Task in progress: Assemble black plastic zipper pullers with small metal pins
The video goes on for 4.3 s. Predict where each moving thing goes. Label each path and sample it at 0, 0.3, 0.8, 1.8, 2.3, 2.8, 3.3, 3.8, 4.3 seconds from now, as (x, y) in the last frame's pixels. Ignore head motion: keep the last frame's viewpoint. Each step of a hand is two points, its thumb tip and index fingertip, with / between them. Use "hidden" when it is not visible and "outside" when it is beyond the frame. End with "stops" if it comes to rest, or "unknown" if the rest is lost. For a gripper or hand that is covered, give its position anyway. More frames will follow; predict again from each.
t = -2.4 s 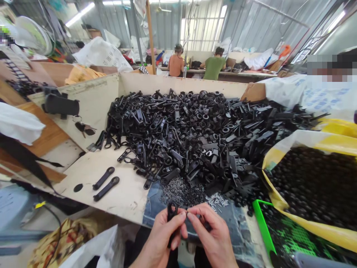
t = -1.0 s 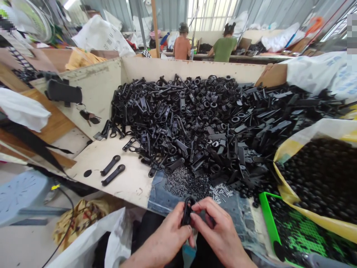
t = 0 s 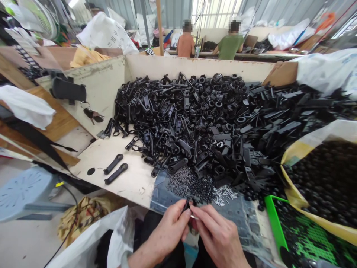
black plastic puller with ring end: (186, 208) (187, 205) (189, 205) (189, 207) (189, 208) (178, 202) (183, 214) (181, 208) (187, 211)
flat black plastic cover strip: hidden hidden hidden hidden hidden hidden hidden (217, 204) (189, 219)
thin metal pick tool: (194, 217) (194, 214) (193, 209) hidden hidden (208, 219) (225, 182) (218, 195) (209, 213)
left hand: (195, 206)/(194, 215) (195, 203)/(193, 210) (195, 202)/(192, 211) (192, 207)/(192, 211) (190, 208)/(193, 213) (184, 198)/(181, 201) (187, 205)/(190, 202) (181, 208)/(187, 194) (189, 209)/(191, 197)
right hand: (198, 217)/(189, 209) (207, 219)/(197, 207) (209, 222)/(195, 207) (208, 219)/(193, 212) (212, 235)/(194, 211) (223, 230)/(210, 217) (232, 185)/(224, 176) (219, 206)/(215, 206) (191, 218)/(186, 214)

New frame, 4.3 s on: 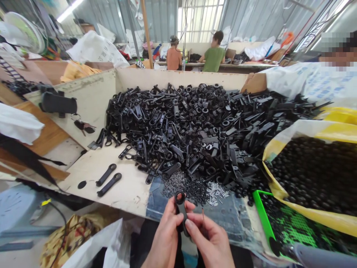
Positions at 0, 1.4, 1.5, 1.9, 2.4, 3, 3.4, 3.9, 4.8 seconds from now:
black plastic puller with ring end: (181, 213) (168, 224) (127, 198) (105, 175) (99, 171) stops
black plastic puller with ring end: hidden hidden hidden hidden (207, 190) (171, 204) (170, 213) (174, 217) (183, 222)
thin metal pick tool: (203, 214) hidden hidden hidden hidden (205, 157) (208, 171) (217, 169) (209, 214)
left hand: (183, 212)/(185, 201) (159, 222)/(168, 213) (131, 201)/(136, 196) (113, 184)/(118, 176) (121, 180)/(117, 169) (174, 188)/(176, 186) (175, 197)/(178, 193) (174, 199)/(184, 200) (187, 220)/(194, 213)
right hand: (187, 221)/(182, 218) (166, 237)/(164, 217) (168, 215)/(164, 204) (180, 168)/(176, 165) (196, 184)/(196, 183) (206, 157)/(206, 161) (212, 169)/(208, 172) (216, 168)/(212, 167) (195, 213)/(190, 214)

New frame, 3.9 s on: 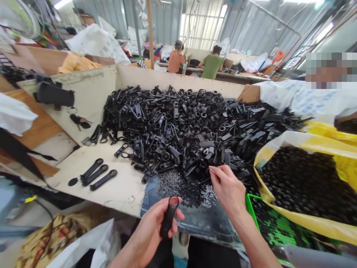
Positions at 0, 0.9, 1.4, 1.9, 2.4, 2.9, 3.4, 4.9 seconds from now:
black plastic puller with ring end: (169, 217) (178, 223) (181, 225) (186, 237) (175, 228) (174, 227) (168, 224) (166, 203)
round black plastic insert: hidden (184, 214) (183, 219) (188, 234) (180, 221) (178, 221) (172, 215) (170, 198)
thin metal pick tool: (212, 171) (204, 215) (202, 215) (201, 215) (200, 215) (194, 217) (195, 210) hidden
left hand: (171, 200)/(180, 200) (183, 220)/(189, 213) (187, 224)/(190, 225) (186, 241)/(193, 224) (182, 237)/(182, 220) (183, 234)/(175, 219) (178, 225)/(175, 218) (166, 202)/(167, 201)
right hand: (212, 170)/(207, 170) (190, 213)/(185, 214) (191, 224)/(186, 219) (195, 233)/(196, 209) (184, 219)/(177, 210) (181, 220)/(173, 211) (193, 213)/(186, 206) (187, 210)/(185, 221)

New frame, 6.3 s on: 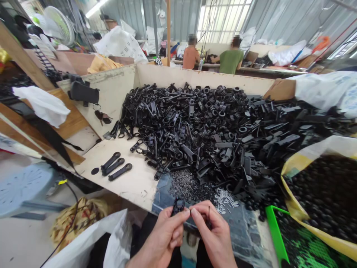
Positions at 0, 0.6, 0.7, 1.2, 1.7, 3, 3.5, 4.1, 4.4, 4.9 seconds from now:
black plastic puller with ring end: (177, 209) (179, 209) (180, 210) (186, 221) (188, 227) (186, 216) (186, 215) (186, 215) (185, 214) (183, 216)
round black plastic insert: (180, 203) (181, 204) (182, 205) (190, 208) hidden hidden hidden hidden hidden hidden
thin metal pick tool: (209, 213) (215, 214) (216, 218) hidden hidden hidden hidden hidden hidden hidden
left hand: (191, 208)/(183, 215) (192, 208)/(180, 218) (193, 208)/(183, 218) (198, 219)/(189, 224) (192, 241)/(193, 220) (194, 215)/(193, 223) (193, 214)/(192, 219) (191, 211)/(191, 219) (192, 212)/(189, 220) (189, 213)/(184, 209)
right hand: (193, 210)/(189, 216) (195, 214)/(192, 215) (196, 215)/(192, 215) (201, 217)/(200, 218) (197, 221)/(193, 219) (198, 226)/(189, 220) (211, 228)/(199, 216) (205, 228)/(190, 218) (206, 232)/(192, 216) (201, 240)/(192, 232)

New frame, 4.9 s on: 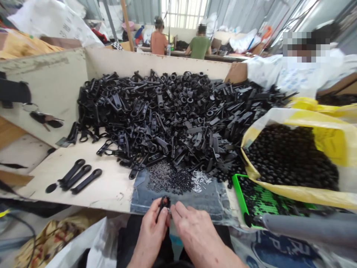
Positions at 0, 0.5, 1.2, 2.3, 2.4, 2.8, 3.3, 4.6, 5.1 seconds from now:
black plastic puller with ring end: (163, 208) (166, 207) (168, 207) (170, 210) (171, 214) (170, 209) (173, 205) hidden (172, 195)
flat black plastic cover strip: hidden (213, 163) (176, 207) hidden hidden hidden hidden hidden hidden
left hand: (167, 203)/(165, 200) (170, 194)/(173, 194) (166, 191)/(172, 192) (169, 210)/(165, 189) (169, 220)/(162, 190) (165, 216)/(159, 186) (165, 218)/(170, 202) (184, 165)/(188, 156) (168, 203)/(173, 184)
right hand: (182, 223)/(173, 219) (210, 163)/(213, 163) (192, 209)/(179, 203) (171, 211)/(171, 209) (168, 213)/(171, 220) (169, 210)/(174, 217) (169, 205)/(166, 203) unknown

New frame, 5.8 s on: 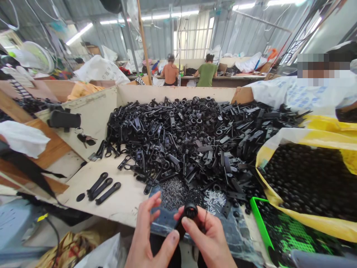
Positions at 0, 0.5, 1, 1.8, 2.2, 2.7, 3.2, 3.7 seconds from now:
black plastic puller with ring end: (185, 219) (186, 245) (189, 216) (183, 223) (185, 217) (186, 210) (178, 197) (180, 203)
thin metal pick tool: (206, 215) (208, 216) (209, 217) (201, 216) (199, 207) (197, 198) (195, 190) (199, 192)
left hand: (174, 228)/(163, 197) (196, 265)/(199, 234) (204, 225)/(199, 204) (200, 237)/(196, 213) (183, 232)/(171, 194) (188, 220)/(192, 213) (180, 202)/(183, 197) unknown
right hand: (182, 220)/(176, 218) (184, 251)/(177, 249) (189, 218)/(182, 223) (181, 228)/(175, 230) (182, 213)/(176, 214) (187, 210)/(184, 213) (177, 196)/(174, 196) (181, 197)/(175, 196)

